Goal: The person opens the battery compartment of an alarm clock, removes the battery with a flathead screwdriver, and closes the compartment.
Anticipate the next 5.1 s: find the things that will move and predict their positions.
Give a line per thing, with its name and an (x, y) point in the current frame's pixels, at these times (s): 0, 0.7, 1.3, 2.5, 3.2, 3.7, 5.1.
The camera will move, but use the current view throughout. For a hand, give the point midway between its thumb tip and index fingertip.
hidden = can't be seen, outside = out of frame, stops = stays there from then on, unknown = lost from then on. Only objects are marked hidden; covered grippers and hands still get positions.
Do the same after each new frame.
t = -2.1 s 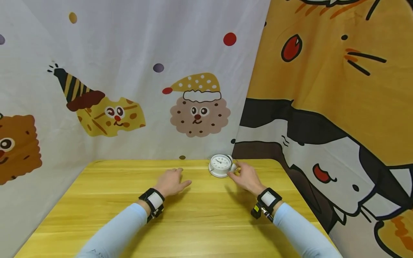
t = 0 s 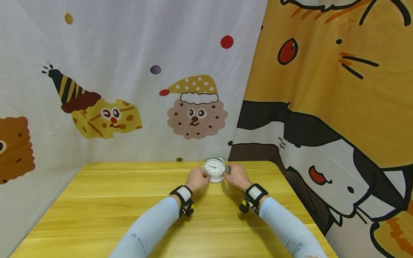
white twin-bell alarm clock: (216, 171) (212, 173) (212, 176) (210, 176) (208, 177) (205, 178) (200, 183)
left hand: (212, 180) (214, 187) (214, 177) (207, 170) (204, 172) (201, 174) (197, 179)
right hand: (227, 173) (222, 174) (220, 169) (219, 179) (217, 178) (213, 179) (209, 182)

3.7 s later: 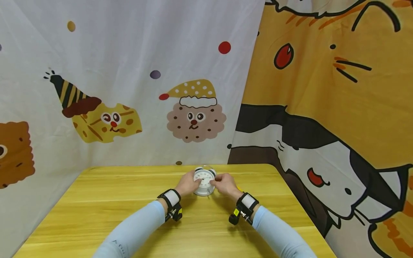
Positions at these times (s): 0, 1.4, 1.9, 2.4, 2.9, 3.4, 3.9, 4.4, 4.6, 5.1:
white twin-bell alarm clock: (205, 181) (199, 186) (197, 189) (195, 192) (195, 194) (194, 198) (193, 201) stops
left hand: (200, 177) (197, 182) (195, 186) (193, 190) (192, 194) (191, 197) (190, 201) (190, 203) (190, 203) (188, 210)
right hand: (213, 182) (208, 185) (207, 187) (205, 190) (205, 192) (204, 196) (203, 199) (203, 201) (203, 201) (204, 209)

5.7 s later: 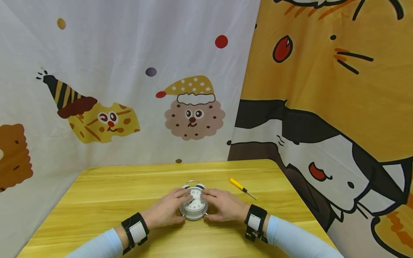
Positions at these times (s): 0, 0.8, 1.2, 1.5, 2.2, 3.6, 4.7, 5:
left hand: (191, 210) (190, 208) (189, 207) (189, 206) (192, 200) (190, 189) (191, 191) (189, 193)
right hand: (204, 209) (204, 208) (202, 205) (203, 208) (204, 201) (203, 191) stops

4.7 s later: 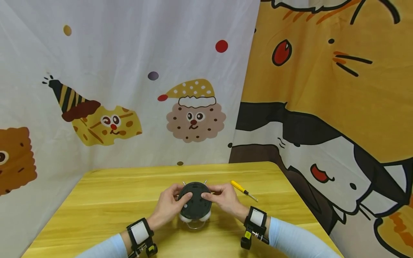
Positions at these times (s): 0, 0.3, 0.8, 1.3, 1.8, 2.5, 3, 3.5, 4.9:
white twin-bell alarm clock: (195, 202) (195, 203) (195, 203) (195, 204) (195, 206) (195, 207) (195, 208) stops
left hand: (192, 193) (190, 195) (189, 196) (189, 196) (188, 197) (189, 198) (189, 201) (188, 204) (195, 198)

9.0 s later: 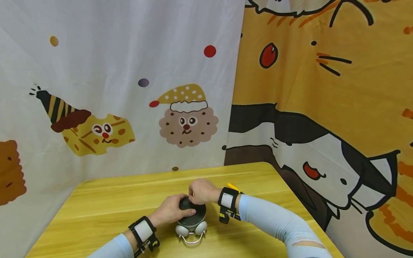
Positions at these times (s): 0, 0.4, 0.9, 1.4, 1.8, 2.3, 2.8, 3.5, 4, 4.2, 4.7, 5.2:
black battery cover: (189, 202) (189, 202) (189, 202) (189, 202) (189, 201) (188, 201) (189, 199) (192, 198) (199, 194) (199, 194) (203, 191) (207, 190)
right hand: (192, 201) (191, 201) (192, 201) (191, 201) (191, 202) (191, 202) (192, 201) (195, 198) (201, 195) (201, 194) (206, 192) (210, 191)

